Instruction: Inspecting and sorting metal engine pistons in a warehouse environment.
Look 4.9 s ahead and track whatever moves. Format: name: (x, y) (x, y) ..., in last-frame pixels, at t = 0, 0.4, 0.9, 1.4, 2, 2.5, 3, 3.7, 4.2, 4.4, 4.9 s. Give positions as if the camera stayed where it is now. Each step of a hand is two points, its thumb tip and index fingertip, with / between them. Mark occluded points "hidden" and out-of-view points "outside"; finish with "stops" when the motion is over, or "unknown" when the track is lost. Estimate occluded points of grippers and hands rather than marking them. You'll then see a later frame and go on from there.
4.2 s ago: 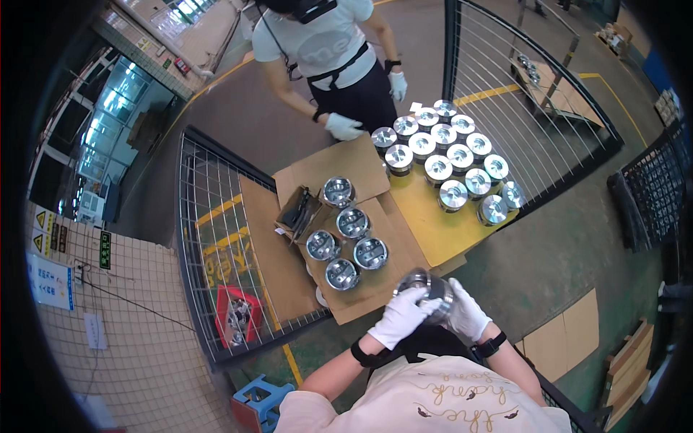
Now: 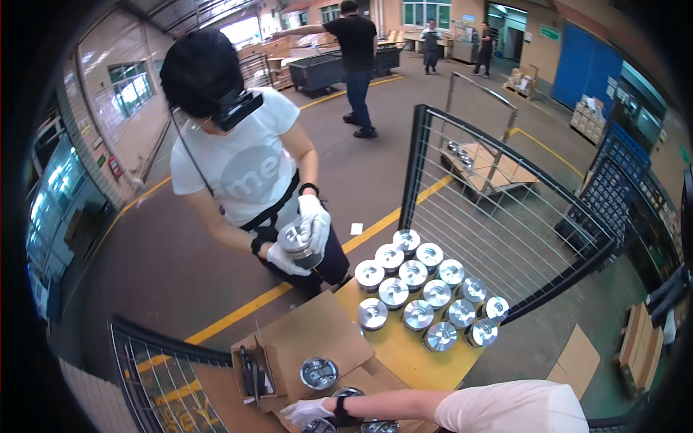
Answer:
shiny metal piston: hidden hidden outside (284, 411) (296, 398) (298, 401) stops
shiny metal piston: (441, 337) (441, 337) (441, 337) (441, 337) (441, 337) (441, 337) (444, 335) (439, 339) (450, 367) (475, 393) outside
left hand: outside (302, 431)/(294, 429) (295, 427)/(294, 431) (302, 412)/(291, 407) (314, 404)/(309, 397) (317, 406)/(305, 398) (312, 423)/(303, 419) outside outside/(350, 429) outside/(408, 421) (515, 408)/(512, 414)
right hand: (302, 413)/(293, 413) (382, 409)/(369, 409) (415, 411)/(402, 409) (442, 403)/(432, 400) (451, 402)/(441, 398) (449, 372)/(442, 381) (446, 338)/(438, 348) (437, 343)/(433, 348) (446, 376)/(445, 369) (469, 401)/(466, 392) outside/(554, 412)

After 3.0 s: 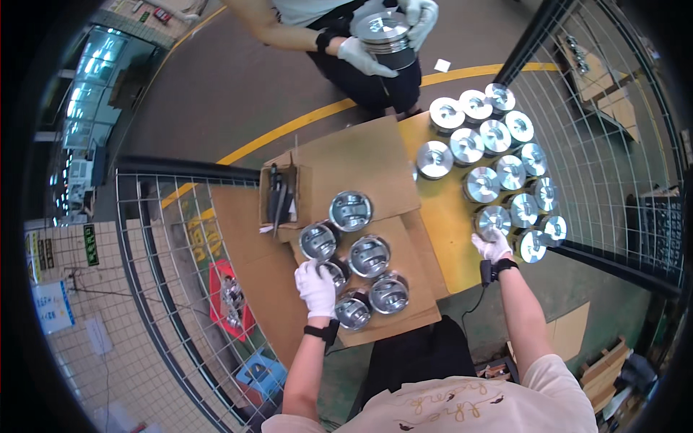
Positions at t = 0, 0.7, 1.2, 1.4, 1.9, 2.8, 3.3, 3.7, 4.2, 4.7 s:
shiny metal piston: (493, 222) (486, 223) (482, 261) (490, 307) (507, 408) (498, 424) outside outside outside outside
left hand: (323, 269)/(316, 262) (337, 297)/(335, 284) (363, 311)/(357, 292) (418, 332)/(418, 309) (510, 353)/(504, 355) (510, 392)/(511, 389) (495, 412)/(506, 399) (466, 424)/(497, 404) (465, 417)/(485, 401) (464, 418)/(484, 401)
right hand: (492, 225)/(479, 231) (482, 225)/(475, 228) (473, 267)/(476, 258) (479, 309)/(482, 296) (514, 411)/(531, 389) (532, 421)/(538, 411) outside/(517, 431) outside outside outside

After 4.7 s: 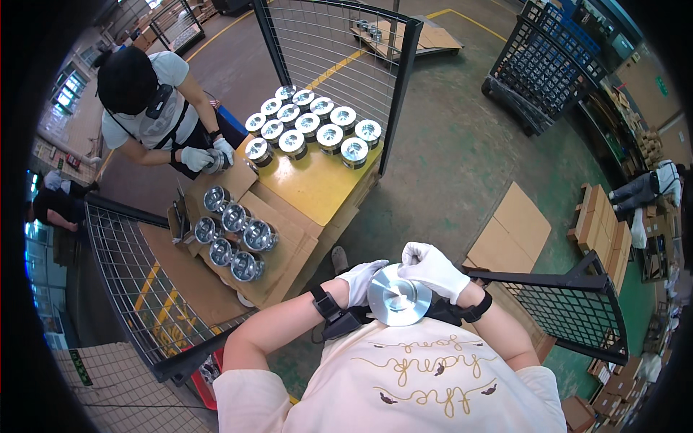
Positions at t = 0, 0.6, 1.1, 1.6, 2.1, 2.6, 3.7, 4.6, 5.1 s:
shiny metal piston: (400, 294) (396, 296) (393, 294) (397, 230) (431, 213) (423, 210) (417, 223) (413, 233) (438, 250)
left hand: (385, 295)/(392, 267) (385, 295)/(389, 277) (382, 297)/(387, 267) (361, 186)/(383, 194) (390, 199)/(395, 186) (393, 206)/(388, 184) (386, 209)/(405, 203) (388, 225)/(394, 217) (416, 242)/(427, 245)
right hand: (399, 274)/(407, 269) (393, 275)/(402, 270) (403, 271)/(403, 264) (415, 260)/(386, 252) (436, 229)/(431, 198) (429, 237)/(421, 218) (425, 236)/(466, 196) (430, 238)/(462, 207) (443, 259)/(473, 226)

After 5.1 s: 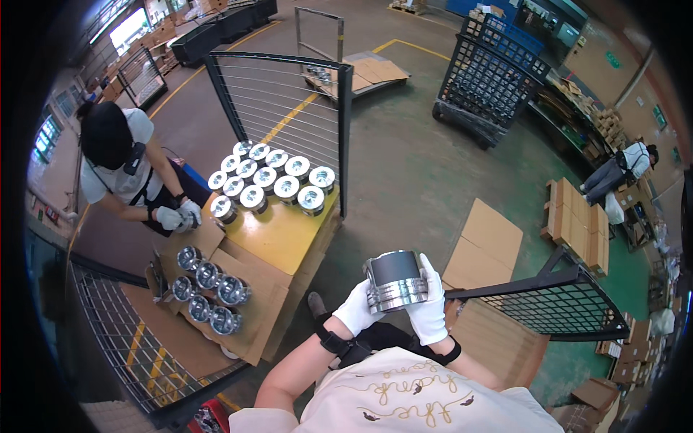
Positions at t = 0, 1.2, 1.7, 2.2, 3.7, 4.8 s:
shiny metal piston: (396, 281) (450, 109) (441, 66) (387, 58) (335, 78) (336, 77)
left hand: (375, 278)/(387, 279) (437, 123)/(437, 134) (422, 76)/(430, 85) (391, 74)/(387, 78) (339, 89)/(339, 94) (394, 104)/(395, 108)
right hand: (401, 290)/(424, 254) (451, 156)/(468, 141) (443, 99)/(447, 87) (445, 102)/(443, 100) (418, 54)/(419, 58) (396, 77)/(393, 79)

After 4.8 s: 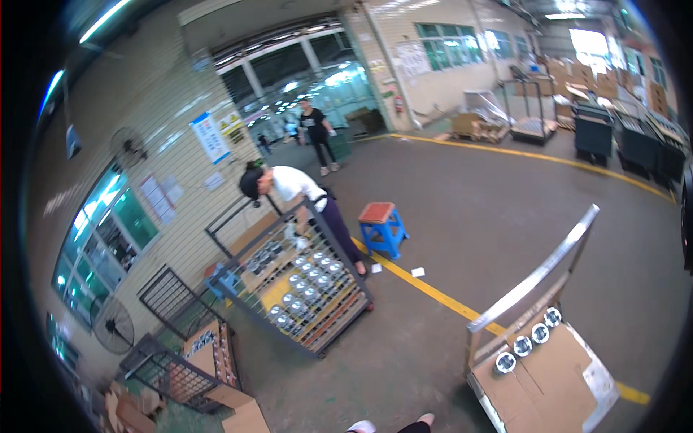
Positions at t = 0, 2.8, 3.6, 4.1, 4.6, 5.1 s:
shiny metal piston: (269, 310) (269, 310) (269, 310) (276, 307) (251, 285) (199, 252)
left hand: (376, 430)/(376, 431) (229, 347)/(231, 349) (223, 313)/(224, 315) (221, 305)/(222, 307) (235, 304)/(237, 306) (225, 276)/(231, 281)
right hand: outside (287, 351)/(291, 352) (286, 340)/(286, 341) (294, 332)/(297, 336) (269, 316)/(277, 315) (221, 279)/(224, 272)

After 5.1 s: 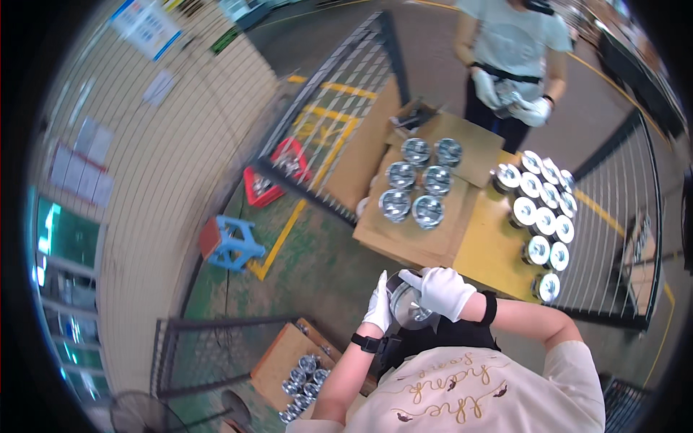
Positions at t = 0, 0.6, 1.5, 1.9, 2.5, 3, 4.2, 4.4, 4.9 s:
shiny metal piston: (410, 301) (344, 342) (422, 362) (420, 358) (501, 309) (476, 279) (470, 249) stops
shiny metal piston: (536, 250) (536, 250) (536, 250) (536, 250) (536, 250) (536, 250) (525, 263) (511, 280) (499, 333)
left hand: (386, 273)/(404, 275) (339, 285)/(359, 278) (392, 331)/(395, 312) (382, 329)/(397, 305) (488, 325)/(481, 301) (481, 289)/(474, 285) (466, 277)/(470, 269) (475, 281)/(473, 273) (502, 298)/(499, 312)
right hand: (421, 298)/(408, 272) (387, 327)/(376, 320) (432, 329)/(433, 283) (439, 342)/(444, 291) (503, 270)/(477, 267) (504, 286)/(498, 289) (516, 270)/(514, 271) (502, 291)/(505, 284) (503, 338)/(524, 318)

